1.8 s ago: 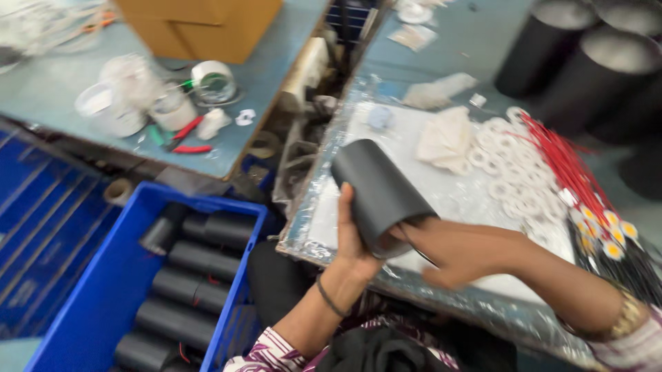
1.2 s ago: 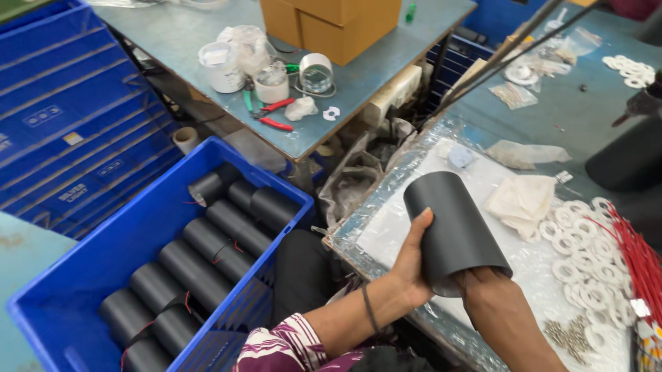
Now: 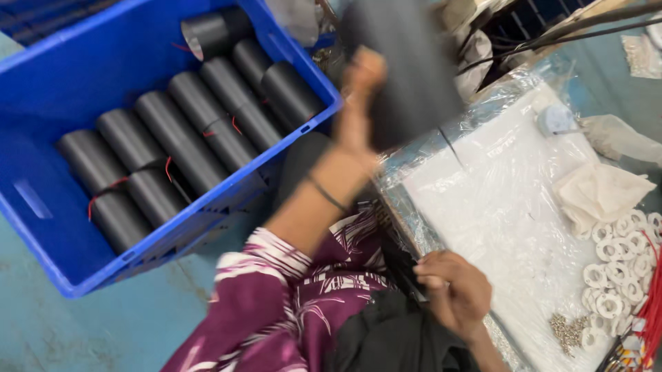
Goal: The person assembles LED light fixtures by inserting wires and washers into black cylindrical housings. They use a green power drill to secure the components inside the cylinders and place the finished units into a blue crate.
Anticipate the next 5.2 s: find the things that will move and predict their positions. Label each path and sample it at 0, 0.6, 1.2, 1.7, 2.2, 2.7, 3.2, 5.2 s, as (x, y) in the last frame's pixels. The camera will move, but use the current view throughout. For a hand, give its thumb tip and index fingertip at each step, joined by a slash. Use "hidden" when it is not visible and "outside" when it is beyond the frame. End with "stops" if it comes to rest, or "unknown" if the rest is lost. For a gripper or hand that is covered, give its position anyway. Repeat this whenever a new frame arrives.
black cylindrical housing: (401, 67) (256, 109) hidden hidden hidden hidden hidden hidden
black cylindrical housing: hidden hidden outside outside (477, 266) (443, 229) (531, 269) (531, 269)
LED chip with red and black wires: hidden hidden hidden hidden hidden hidden (609, 356) (591, 326)
left hand: (358, 61)/(377, 50) (270, 85)/(226, 96) (253, 85)/(207, 78) (337, 113)/(329, 82) (462, 317)/(521, 228) (473, 203)/(470, 155) (589, 332)/(645, 312) (490, 239)/(503, 233)
right hand: (431, 268)/(423, 265) (460, 253)/(454, 248) outside outside (526, 343)/(567, 347) (594, 334)/(616, 342) (601, 338)/(609, 348) (574, 339)/(598, 328)

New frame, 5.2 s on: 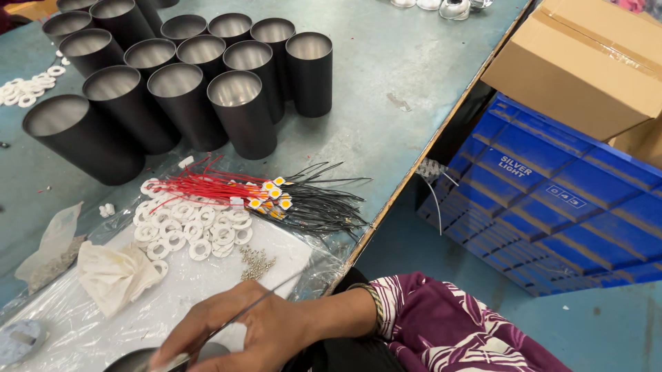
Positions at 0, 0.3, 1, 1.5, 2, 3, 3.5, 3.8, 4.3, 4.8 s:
LED chip with red and black wires: (178, 363) (193, 342) (165, 337) (91, 335) outside outside outside outside outside outside
white plastic ring washer: (172, 364) (194, 335) (163, 330) (83, 329) outside outside outside outside outside outside
thin paste applicator stick: hidden hidden hidden hidden hidden (27, 306) (45, 310) (43, 317) (6, 315) (17, 319)
left hand: (181, 343)/(171, 333) (201, 371)/(181, 367) (148, 366)/(142, 361) (69, 358)/(81, 353) outside outside outside outside outside outside
right hand: (197, 370)/(180, 351) (216, 337)/(200, 316) (188, 322)/(182, 306) (98, 327)/(96, 314) (61, 306)/(39, 292) (30, 300)/(37, 293) (49, 304)/(56, 300) (45, 310)/(53, 305) (26, 307)/(14, 301) (29, 316)/(16, 310)

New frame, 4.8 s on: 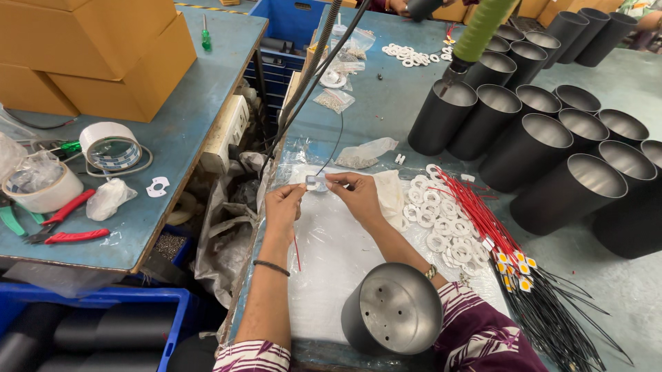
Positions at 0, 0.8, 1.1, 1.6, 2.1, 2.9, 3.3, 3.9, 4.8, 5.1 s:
black cylindrical housing: (393, 311) (393, 311) (393, 311) (393, 311) (393, 311) (393, 311) (393, 311) (393, 311) (405, 320) (413, 323)
LED chip with red and black wires: (311, 181) (305, 186) (308, 183) (313, 186) (314, 186) (303, 179) (300, 176) (309, 199) (384, 301) (426, 316)
white plastic ring washer: (311, 179) (305, 183) (307, 180) (312, 184) (314, 184) (302, 177) (299, 174) (309, 198) (383, 300) (426, 313)
thin paste applicator stick: (322, 180) (312, 191) (313, 188) (319, 186) (321, 187) (334, 179) hidden hidden hidden hidden
left hand: (306, 179)/(311, 183) (302, 182)/(306, 187) (302, 181)/(306, 184) (306, 181)/(309, 184) (308, 181)/(311, 182) (297, 176)/(301, 182) (295, 170)/(299, 172) (300, 203)/(304, 202) (369, 306)/(367, 302) (408, 321)/(409, 311)
right hand: (327, 184)/(325, 175) (323, 196)/(319, 188) (323, 193)/(318, 187) (324, 186)/(319, 181) (322, 188)/(317, 184) (342, 181)/(340, 177) (334, 184)/(329, 181) (398, 164)/(393, 158) outside/(444, 283) (473, 343)/(491, 313)

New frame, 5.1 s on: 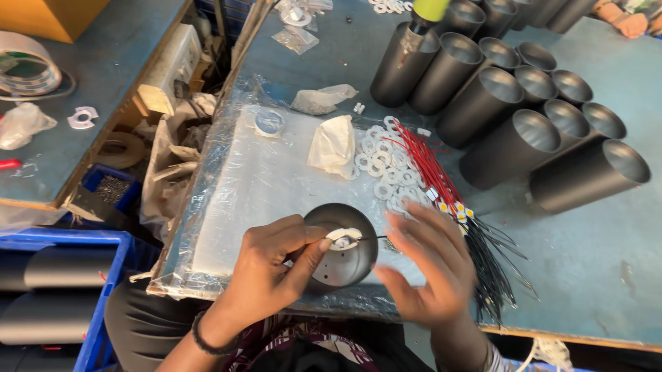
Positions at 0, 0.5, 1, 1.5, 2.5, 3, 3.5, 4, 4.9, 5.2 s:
LED chip with red and black wires: (342, 241) (344, 248) (329, 258) (327, 261) (325, 265) (324, 269) (321, 262) (311, 265) stops
white plastic ring washer: (342, 238) (344, 251) (329, 259) hidden hidden hidden (324, 265) (315, 267) stops
green power drill: (426, 14) hidden hidden hidden hidden hidden hidden (454, 114) (473, 160) (473, 160)
left hand: (324, 244)/(327, 235) (318, 261)/(323, 246) (305, 320)/(280, 272) (288, 348)/(264, 277) (276, 296)/(267, 276) (296, 277)/(278, 278) (297, 270)/(277, 274) (281, 278)/(261, 276) (276, 282)/(261, 279) (276, 281)/(260, 279)
right hand: (384, 265)/(403, 237) (361, 253)/(355, 242) (374, 279)/(341, 259) (354, 328)/(367, 268) (362, 307)/(358, 271) (365, 307)/(365, 272) unknown

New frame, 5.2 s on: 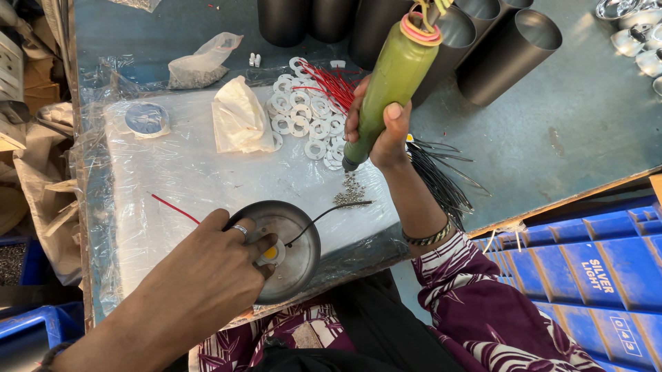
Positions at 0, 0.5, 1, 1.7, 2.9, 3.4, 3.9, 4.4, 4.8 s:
green power drill: (390, 87) (413, 69) (391, 80) (407, 57) (399, 90) (380, 54) (419, 64) (464, 42) (464, 136)
left hand: (237, 290)/(218, 297) (240, 288)/(222, 294) (239, 289)/(217, 298) (239, 285)/(216, 297) (262, 331)/(286, 277) (285, 174)/(293, 162) (327, 187)/(324, 182) (151, 258)/(133, 267) (282, 266)/(265, 257)
right hand: (398, 108)/(361, 92) (425, 81)/(374, 68) (399, 98)/(361, 85) (419, 73)/(366, 65) (410, 110)/(364, 98) (406, 67)/(338, 63) (449, 78)/(377, 69) outside (635, 162)/(470, 73)

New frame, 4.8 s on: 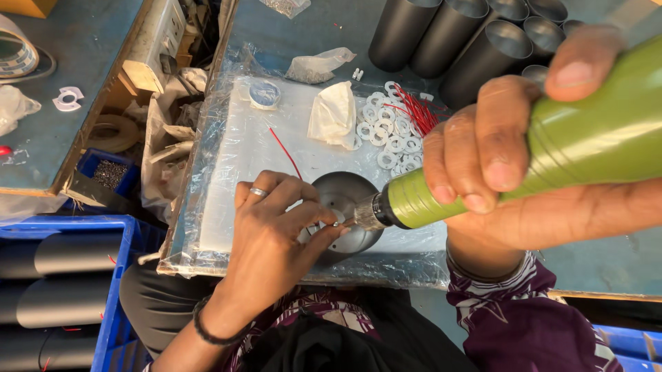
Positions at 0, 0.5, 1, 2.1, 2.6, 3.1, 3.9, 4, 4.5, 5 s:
black cylindrical housing: (339, 217) (339, 217) (339, 217) (347, 201) stops
LED chip with red and black wires: (331, 220) (331, 220) (331, 220) (332, 202) stops
white plastic ring washer: (331, 221) (331, 221) (331, 221) (334, 203) (335, 205) stops
green power drill: (548, 145) (546, 135) (553, 128) (513, 140) (493, 133) (496, 136) (480, 131) (478, 135) (470, 140) (465, 141)
small metal screw: (337, 224) (337, 220) (364, 211) (366, 198) (353, 190) (359, 187) (353, 188) (352, 193) (343, 199) (342, 199)
left hand: (338, 233)/(329, 219) (347, 237)/(334, 216) (323, 269)/(314, 170) (266, 242)/(320, 205) (289, 233)/(285, 237) (294, 238)/(286, 233) (305, 239)/(291, 240) (305, 238)/(291, 239) (304, 240)/(294, 239) (304, 241)/(297, 239)
right hand: outside/(569, 92) outside/(527, 92) outside/(596, 66) (630, 156)/(567, 77) (609, 166)/(509, 79) (615, 170)/(516, 78) (603, 155)/(476, 97) (600, 162)/(470, 108) (588, 173)/(443, 127) (569, 181)/(431, 136)

